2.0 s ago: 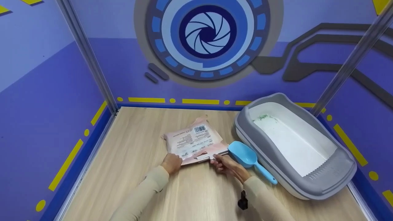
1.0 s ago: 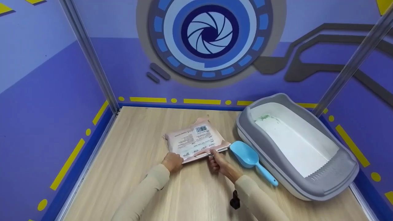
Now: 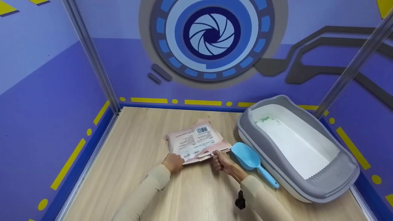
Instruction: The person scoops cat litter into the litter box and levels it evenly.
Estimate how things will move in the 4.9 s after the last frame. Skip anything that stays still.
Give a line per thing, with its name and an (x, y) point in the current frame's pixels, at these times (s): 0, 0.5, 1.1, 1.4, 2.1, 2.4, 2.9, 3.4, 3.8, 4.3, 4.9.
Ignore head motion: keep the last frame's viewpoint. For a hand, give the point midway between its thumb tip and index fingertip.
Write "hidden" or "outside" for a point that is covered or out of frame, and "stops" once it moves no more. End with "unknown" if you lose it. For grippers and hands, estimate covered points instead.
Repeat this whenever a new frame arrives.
white sealing clip: (214, 153) (217, 153) (219, 160) (217, 169) (223, 165) stops
right hand: (218, 157) (220, 157) (223, 164) (222, 173) (228, 168) (226, 168) (226, 168) (230, 140) (230, 141) (231, 147) (239, 154)

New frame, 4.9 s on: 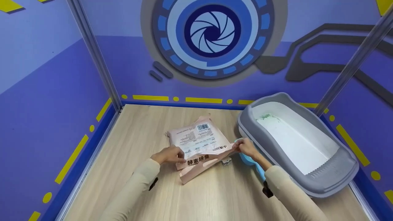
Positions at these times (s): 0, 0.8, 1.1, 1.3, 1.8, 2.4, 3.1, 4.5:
left hand: (186, 163) (190, 162) (192, 163) (192, 164) (193, 169) stops
right hand: (239, 150) (236, 162) (235, 163) (235, 163) (230, 162) (226, 164) (225, 169) (216, 174)

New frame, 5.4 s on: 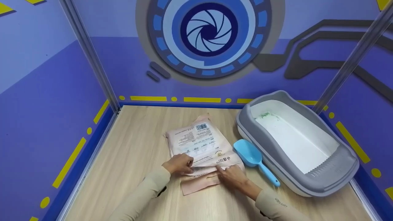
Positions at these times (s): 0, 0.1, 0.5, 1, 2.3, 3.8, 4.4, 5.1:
left hand: (193, 170) (194, 168) (195, 154) (194, 144) (193, 134) (196, 142) (195, 143) (194, 139)
right hand: (221, 171) (223, 171) (226, 169) (227, 166) (225, 167) (263, 168) (255, 167) (258, 168)

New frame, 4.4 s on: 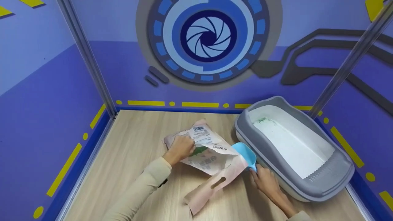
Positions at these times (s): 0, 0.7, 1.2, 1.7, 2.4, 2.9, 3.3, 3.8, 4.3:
light blue plastic scoop: (247, 158) (250, 162) (229, 159) (219, 161) (221, 166) (217, 159) (215, 155) (214, 154) (211, 151)
left hand: (195, 148) (194, 145) (196, 141) (196, 143) (196, 146) (196, 143) (197, 134) (198, 136) (198, 137)
right hand: (255, 172) (259, 174) (242, 167) (232, 167) (231, 171) (227, 166) (226, 161) (224, 159) (217, 158)

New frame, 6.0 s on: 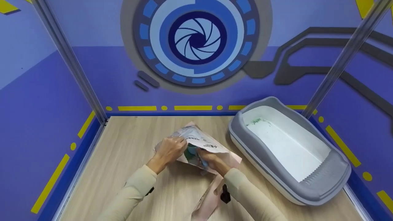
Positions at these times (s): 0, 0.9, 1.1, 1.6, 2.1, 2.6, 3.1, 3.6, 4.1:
light blue plastic scoop: (196, 153) (204, 156) (204, 158) (219, 168) (256, 154) (289, 126) (281, 130) (275, 141) (280, 140)
left hand: (187, 145) (187, 143) (187, 143) (187, 143) (188, 145) (189, 148) (191, 149) (191, 151) (192, 152)
right hand: (199, 155) (209, 162) (211, 166) (233, 176) (273, 161) (300, 132) (287, 134) (280, 144) (285, 146)

